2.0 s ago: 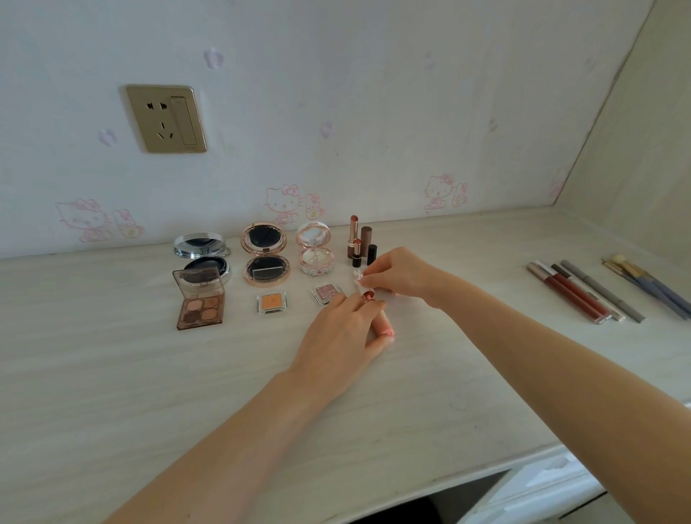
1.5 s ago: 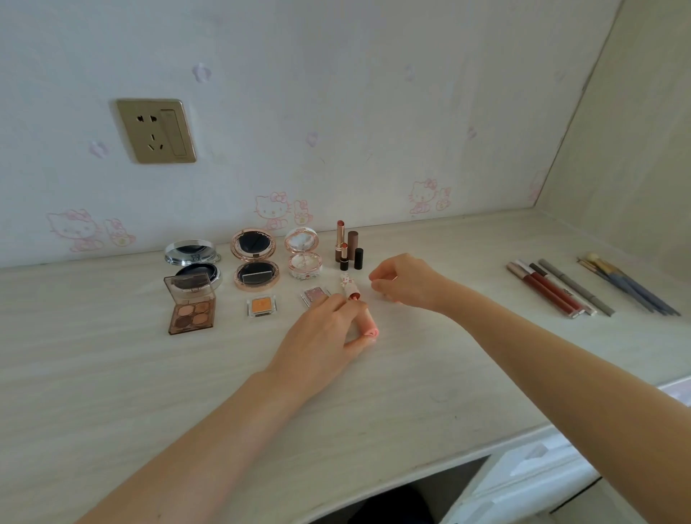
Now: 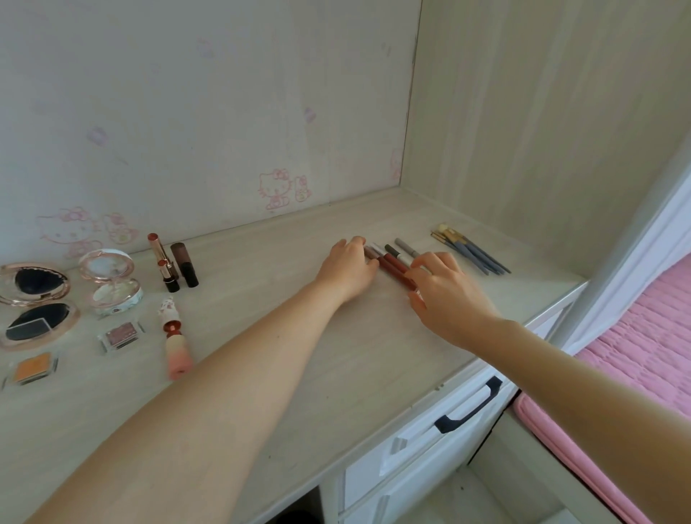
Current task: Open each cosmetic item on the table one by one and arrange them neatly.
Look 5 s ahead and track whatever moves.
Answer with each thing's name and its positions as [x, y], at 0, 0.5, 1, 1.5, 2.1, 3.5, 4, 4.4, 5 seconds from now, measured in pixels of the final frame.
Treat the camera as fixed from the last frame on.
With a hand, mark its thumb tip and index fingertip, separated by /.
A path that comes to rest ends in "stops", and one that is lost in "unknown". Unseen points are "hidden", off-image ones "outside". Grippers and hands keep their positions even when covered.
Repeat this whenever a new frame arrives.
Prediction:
brown lip gloss with rose-gold cap: [393, 270] [387, 272] [367, 274] [258, 308] outside outside outside outside outside
left hand: [374, 258]/[361, 241] [366, 255]/[357, 240] [338, 256]/[330, 249] [232, 261]/[229, 256] [80, 359]/[92, 337] outside outside stops
right hand: [414, 288]/[411, 276] [405, 291]/[398, 272] [385, 284]/[383, 269] [297, 334]/[298, 312] [120, 390]/[107, 384] [40, 422]/[40, 442] [27, 440]/[43, 407] [49, 443]/[34, 428] [37, 423]/[39, 408]

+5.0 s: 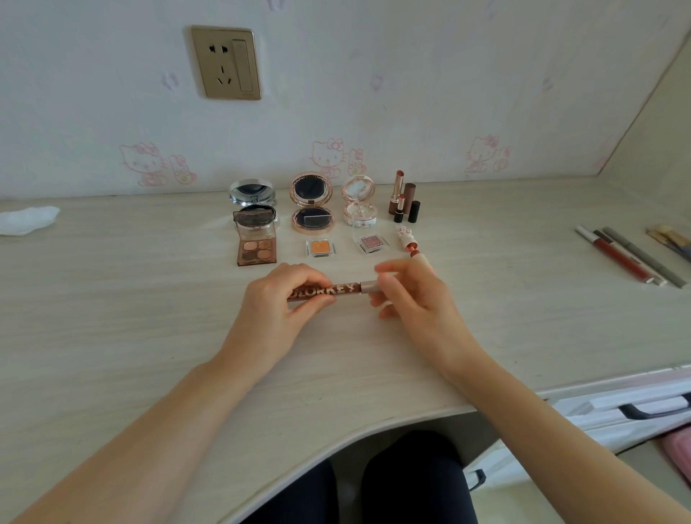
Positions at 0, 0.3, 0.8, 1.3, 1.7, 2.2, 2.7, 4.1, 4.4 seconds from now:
brown lip gloss with rose-gold cap: [343, 288] [343, 288] [343, 288] [344, 283] [375, 273] [455, 263] [467, 259] [436, 265] [436, 263]
left hand: [333, 298]/[333, 284] [333, 298]/[332, 283] [332, 298]/[331, 283] [332, 295]/[326, 281] [352, 299]/[366, 283] [461, 306]/[466, 279] [486, 318]/[481, 263] [467, 299]/[450, 275] [467, 299]/[451, 271]
right hand: [378, 277]/[374, 269] [375, 291]/[369, 270] [374, 287]/[375, 266] [396, 278]/[379, 264] [426, 248]/[415, 233] [473, 210]/[456, 204] [464, 199]/[454, 197] [414, 222]/[411, 224] [414, 223]/[409, 227]

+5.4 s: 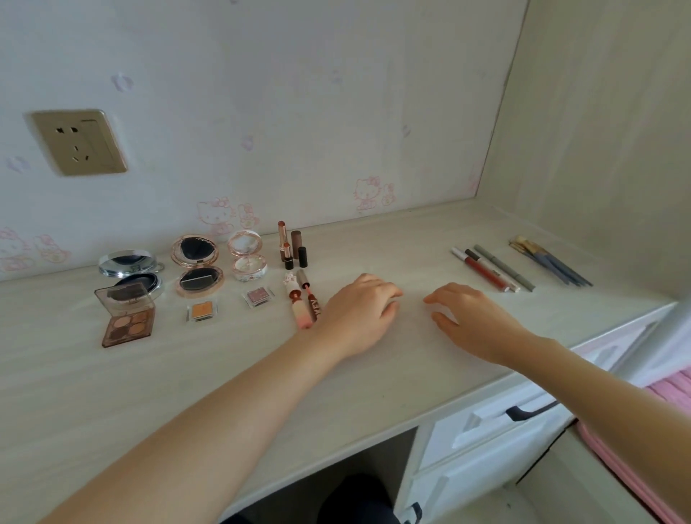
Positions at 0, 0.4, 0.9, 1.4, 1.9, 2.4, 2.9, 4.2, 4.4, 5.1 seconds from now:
red lip gloss with silver cap: [482, 269] [482, 269] [486, 271] [470, 271] [443, 266] [357, 285] [269, 287] [231, 355] [231, 352] [227, 350]
left hand: [394, 297]/[400, 289] [444, 271]/[445, 265] [446, 252]/[444, 239] [447, 256]/[444, 244] [412, 250]/[411, 243] [322, 253]/[322, 248] [271, 296]/[278, 291] [220, 368]/[224, 346] [220, 360]/[226, 345] [214, 360]/[218, 341]
right hand: [435, 310]/[424, 297] [501, 296]/[492, 283] [500, 285]/[497, 270] [498, 285]/[483, 271] [471, 283]/[462, 267] [381, 316]/[383, 304] [302, 333]/[295, 327] [254, 330]/[260, 359] [254, 333]/[253, 347] [252, 346]/[247, 330]

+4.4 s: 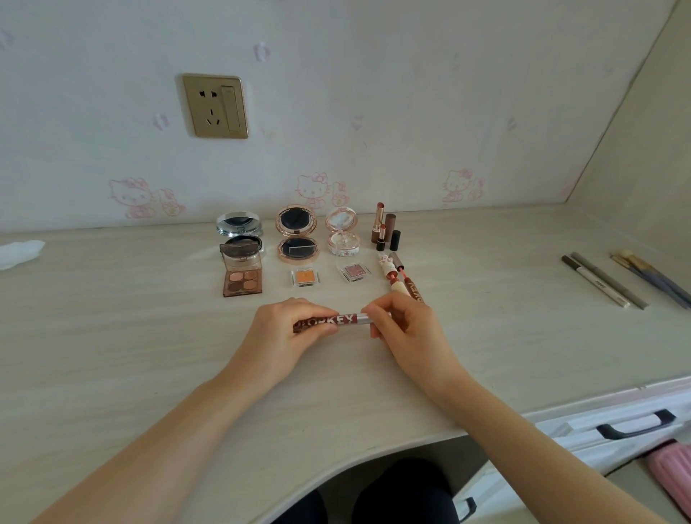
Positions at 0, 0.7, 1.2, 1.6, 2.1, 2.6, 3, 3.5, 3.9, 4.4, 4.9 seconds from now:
red lip gloss with silver cap: [342, 320] [339, 317] [336, 314] [337, 312] [363, 309] [434, 307] [474, 301] [449, 296] [433, 292] [426, 290] [426, 290]
left hand: [334, 325]/[339, 312] [329, 324]/[333, 307] [328, 323]/[332, 304] [328, 322]/[332, 303] [336, 323]/[352, 300] [419, 349]/[436, 328] [482, 366]/[484, 316] [470, 348]/[456, 312] [456, 332]/[445, 308] [451, 327]/[440, 305] [450, 328]/[440, 306]
right hand: [369, 305]/[365, 318] [366, 317]/[365, 301] [372, 307]/[367, 298] [372, 310]/[364, 300] [408, 303]/[395, 287] [461, 273]/[457, 254] [476, 249]/[464, 236] [434, 250]/[428, 246] [413, 250]/[411, 249] [404, 251]/[403, 248] [402, 247]/[401, 253]

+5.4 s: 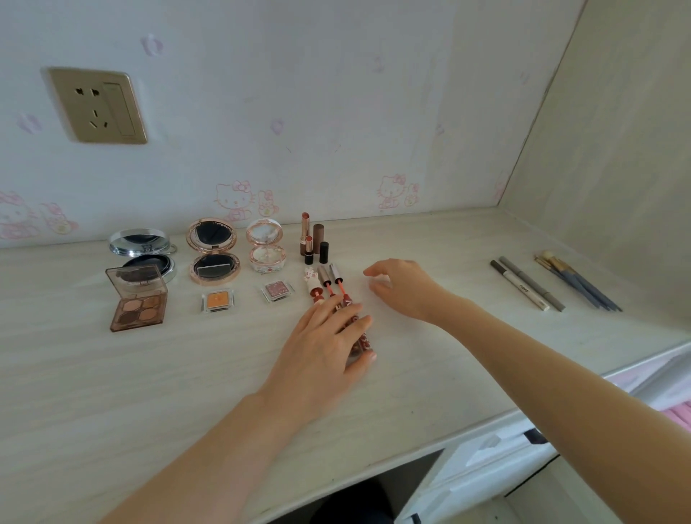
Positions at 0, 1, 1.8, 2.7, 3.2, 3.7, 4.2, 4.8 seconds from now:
white eyeliner pen: [520, 285] [520, 285] [519, 291] [402, 297] [338, 297] [241, 322] [240, 342] [228, 363]
dark gray eyeliner cap: [498, 267] [498, 267] [493, 266] [370, 266] [302, 252] [249, 267] [276, 338] [263, 354]
left hand: [375, 350]/[369, 315] [493, 285]/[492, 273] [498, 266]/[492, 250] [372, 258]/[370, 262] [334, 281]/[341, 282] [249, 307]/[257, 304] [235, 344]/[238, 340] [255, 361]/[215, 374]
right hand: [374, 279]/[366, 269] [544, 311]/[533, 298] [538, 306]/[537, 298] [429, 330]/[425, 318] [367, 327]/[360, 328] [251, 381]/[245, 374] [274, 348]/[263, 331] [257, 360]/[256, 352]

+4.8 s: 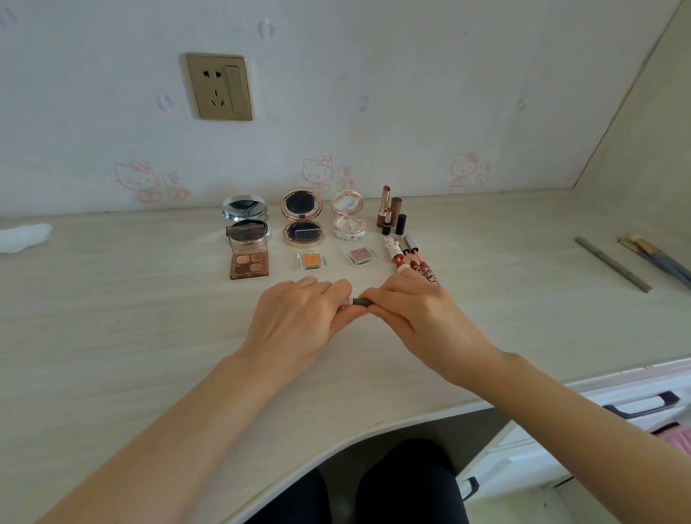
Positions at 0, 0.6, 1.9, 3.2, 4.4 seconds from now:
white eyeliner pen: [343, 303] [344, 294] [450, 267] [445, 285] [430, 252]
dark gray eyeliner cap: [363, 303] [388, 295] [489, 264] [464, 271] hidden
left hand: [367, 302]/[334, 310] [362, 308]/[337, 300] [470, 291]/[464, 259] [466, 290]/[448, 267] [500, 264]/[498, 250]
right hand: [369, 301]/[361, 298] [391, 300]/[381, 280] [486, 272]/[488, 265] [473, 274]/[458, 268] [544, 270]/[530, 252]

